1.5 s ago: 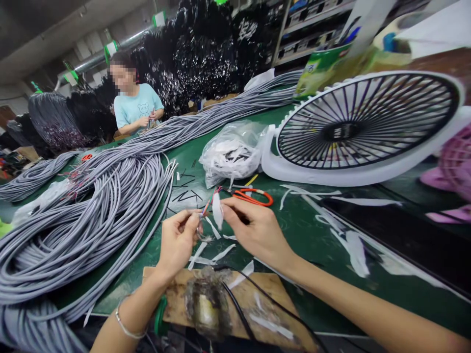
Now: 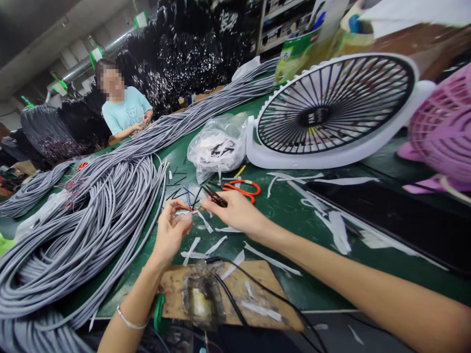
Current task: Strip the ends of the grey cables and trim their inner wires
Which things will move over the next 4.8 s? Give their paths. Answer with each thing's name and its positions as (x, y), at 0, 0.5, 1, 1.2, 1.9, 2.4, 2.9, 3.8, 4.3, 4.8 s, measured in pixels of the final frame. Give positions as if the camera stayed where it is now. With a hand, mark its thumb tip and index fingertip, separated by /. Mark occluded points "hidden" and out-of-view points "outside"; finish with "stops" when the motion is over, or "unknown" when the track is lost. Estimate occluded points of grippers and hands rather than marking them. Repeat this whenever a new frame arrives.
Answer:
grey cable with exposed coloured wires: (184, 211) (179, 210) (171, 210) (172, 211) (184, 218) (147, 220) outside outside hidden hidden
orange-handled scissors: (237, 189) (230, 189) (221, 208) (223, 208) (215, 216) (227, 197) (213, 201) (217, 198) stops
small dark wire cutters: (215, 197) (226, 220) stops
left hand: (194, 212)/(184, 210) (181, 211)/(182, 212) (172, 212)/(180, 212) (172, 211)/(180, 213) (191, 216)/(186, 235) (149, 226)/(158, 225) outside unknown
right hand: (201, 203)/(209, 214) (242, 194)/(238, 192) (204, 206)/(217, 208) (206, 205)/(220, 207) (205, 216)/(212, 220) (214, 195)/(229, 204) (210, 206)/(209, 203) (209, 235)/(210, 237) (211, 218)/(213, 220) (229, 204)/(227, 207)

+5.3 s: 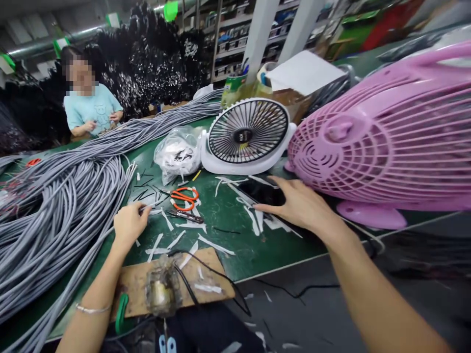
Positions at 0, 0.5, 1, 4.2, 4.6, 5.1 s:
grey cable with white-wrapped end: (146, 208) (146, 209) (145, 208) (131, 199) (141, 201) (148, 202)
black smartphone: (263, 193) (265, 192) (282, 193) (282, 215) stops
left hand: (149, 206)/(145, 209) (150, 208)/(146, 210) (149, 206)/(145, 209) (134, 201)/(133, 196) (142, 203)/(146, 197) (148, 205)/(151, 200)
right hand: (255, 202)/(269, 177) (257, 203)/(266, 174) (270, 206)/(280, 171) (156, 218)/(146, 208) (182, 213)/(180, 215) (183, 215)/(181, 218)

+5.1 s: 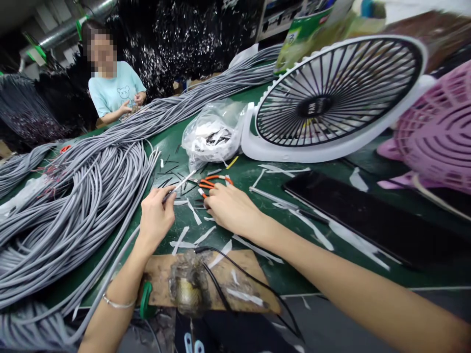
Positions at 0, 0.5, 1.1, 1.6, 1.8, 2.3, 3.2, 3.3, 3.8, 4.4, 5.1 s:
grey cable with white-wrapped end: (172, 191) (184, 200) (187, 197) (181, 197) (186, 198) (178, 197) (182, 199) (182, 199) (187, 200) (170, 197) (184, 200)
left hand: (172, 194)/(176, 189) (184, 201)/(192, 207) (184, 203)/(188, 194) (180, 202)/(183, 194) (184, 203)/(188, 195) (177, 200)/(180, 198) (182, 202)/(183, 199) (183, 203)/(184, 199) (185, 205)/(188, 201) (174, 201)/(178, 200) (183, 206)/(186, 204)
right hand: (212, 207)/(209, 210) (200, 173)/(201, 180) (194, 186)/(197, 189) (193, 199)/(192, 207) (191, 199)/(192, 212) (195, 199)/(198, 206) (195, 200)/(196, 211) (195, 200)/(197, 210) (191, 201)/(197, 221) (181, 223)/(183, 232) (191, 200)/(195, 214)

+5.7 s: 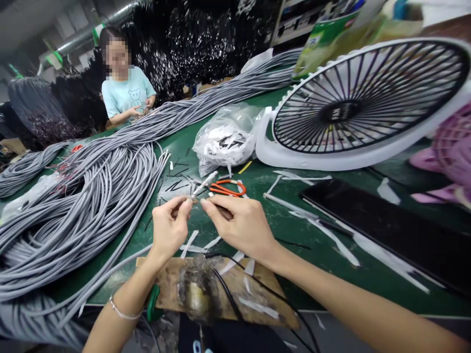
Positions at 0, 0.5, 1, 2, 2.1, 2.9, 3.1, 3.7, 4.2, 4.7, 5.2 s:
grey cable with white-wrapped end: (191, 198) (195, 205) (178, 199) (193, 203) (192, 202) (188, 200) (189, 201) (192, 203) (188, 202) (187, 201) (189, 207)
left hand: (191, 201)/(197, 211) (190, 210)/(196, 205) (183, 203)/(189, 205) (192, 204)/(198, 210) (192, 205)/(196, 209) (192, 197)/(187, 211) (193, 199)/(188, 212) (199, 204)/(190, 219) (197, 199)/(190, 208) (194, 203)/(195, 208) (189, 199)/(189, 215)
right hand: (205, 201)/(207, 215) (201, 209)/(202, 219) (188, 249)/(188, 255) (202, 206)/(202, 218) (202, 202)/(203, 218) (196, 202)/(200, 216) (197, 202)/(199, 217) (198, 204)/(201, 223) (187, 207)/(200, 198) (214, 178)/(218, 188) (205, 197)/(206, 198)

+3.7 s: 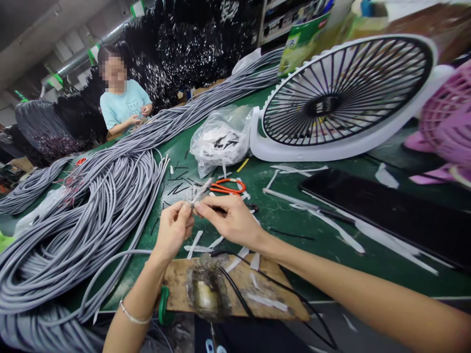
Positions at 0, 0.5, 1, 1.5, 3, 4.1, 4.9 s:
grey cable with white-wrapped end: (191, 204) (188, 204) (187, 202) (189, 208) (189, 205) (179, 202) (192, 204)
left hand: (197, 204)/(192, 219) (196, 200)/(191, 209) (192, 204)/(195, 208) (188, 200)/(191, 216) (193, 205)/(191, 218) (184, 200)/(181, 211) (194, 203)/(193, 217)
right hand: (197, 204)/(203, 222) (187, 208)/(200, 199) (210, 178)/(216, 188) (203, 197)/(204, 198) (203, 199)/(205, 205) (198, 202)/(199, 208) (203, 200)/(204, 205)

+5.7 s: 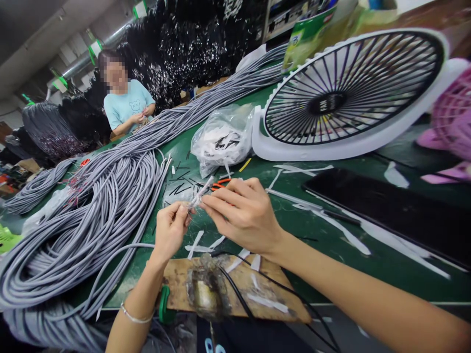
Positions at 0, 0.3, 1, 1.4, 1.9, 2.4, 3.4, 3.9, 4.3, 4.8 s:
grey cable with white-wrapped end: (191, 205) (189, 206) (191, 205) (187, 204) (197, 215) (189, 206) (191, 203) (196, 203) (190, 215) (193, 214)
thin black sleeve tube: hidden hidden hidden hidden hidden hidden (242, 194) (243, 203) (251, 206) (265, 211)
left hand: (192, 202)/(193, 216) (190, 202)/(184, 222) (196, 205)/(186, 219) (192, 203)/(184, 201) (203, 212)/(204, 220) (193, 206)/(190, 204) (193, 206)/(180, 197) (198, 205)/(201, 207) (192, 202)/(189, 210) (192, 204)/(195, 205)
right hand: (202, 200)/(204, 207) (198, 213)/(205, 221) (190, 213)/(187, 203) (199, 205)/(193, 206) (203, 197)/(195, 198) (187, 220)/(190, 204) (201, 196)/(203, 193) (199, 211)/(205, 192) (198, 220)/(196, 204) (225, 221)/(212, 210)

